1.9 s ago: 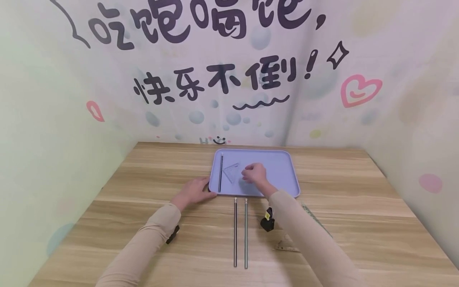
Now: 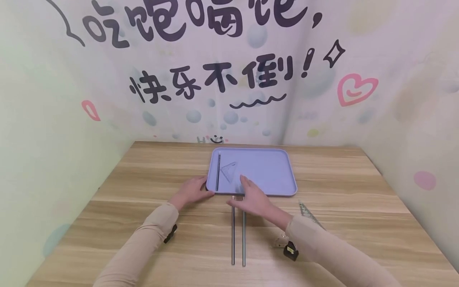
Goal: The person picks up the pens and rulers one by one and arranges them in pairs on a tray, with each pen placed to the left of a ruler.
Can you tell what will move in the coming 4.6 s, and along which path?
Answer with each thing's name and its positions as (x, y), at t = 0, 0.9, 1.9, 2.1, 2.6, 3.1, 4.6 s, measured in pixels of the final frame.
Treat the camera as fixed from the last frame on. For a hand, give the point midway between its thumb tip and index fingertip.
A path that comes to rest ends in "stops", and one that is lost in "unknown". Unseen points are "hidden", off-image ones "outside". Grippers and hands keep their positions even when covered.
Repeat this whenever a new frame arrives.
right hand: (234, 187) (232, 206) (229, 225) (229, 230) (229, 238) (232, 244) (230, 246)

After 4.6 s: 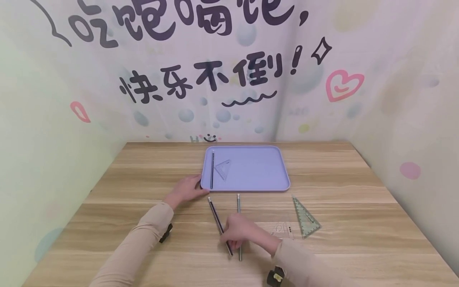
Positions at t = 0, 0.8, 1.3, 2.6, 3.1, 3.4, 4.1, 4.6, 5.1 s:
black pencil with white eraser: (219, 226) (226, 215) (231, 204) (237, 183) (238, 178) (240, 175) (241, 172) stops
right hand: (226, 242) (231, 229) (233, 218) (240, 197) (238, 191) (240, 187) (240, 182) (239, 180) (238, 179)

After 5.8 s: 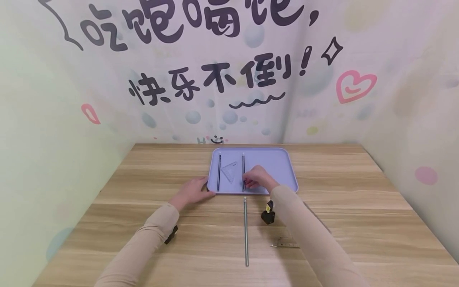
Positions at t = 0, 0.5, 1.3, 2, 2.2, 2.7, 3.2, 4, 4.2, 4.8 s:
right hand: (243, 180) (243, 179) (243, 181) (243, 181) (243, 180) (246, 178) (252, 182) (263, 188) (267, 191) (270, 200)

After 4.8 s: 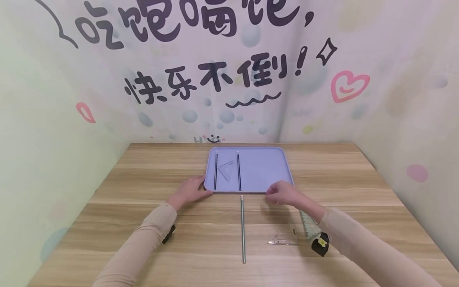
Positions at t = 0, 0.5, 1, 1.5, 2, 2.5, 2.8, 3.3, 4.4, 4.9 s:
right hand: (266, 198) (266, 204) (269, 209) (274, 214) (281, 217) (291, 217) (299, 215) (304, 215) (306, 220) (306, 219)

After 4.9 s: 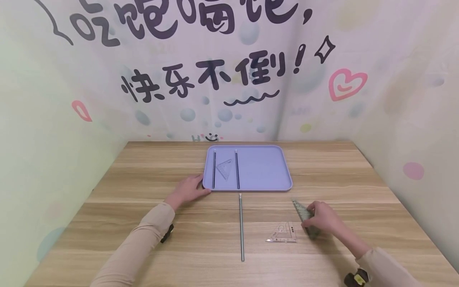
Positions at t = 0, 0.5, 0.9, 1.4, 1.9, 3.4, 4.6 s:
green transparent triangle ruler: (307, 218) (310, 220) (312, 220) (308, 217) (300, 210) (281, 194) (268, 179)
right hand: (305, 217) (307, 215) (309, 214) (306, 208) (298, 200) (280, 186) (266, 173)

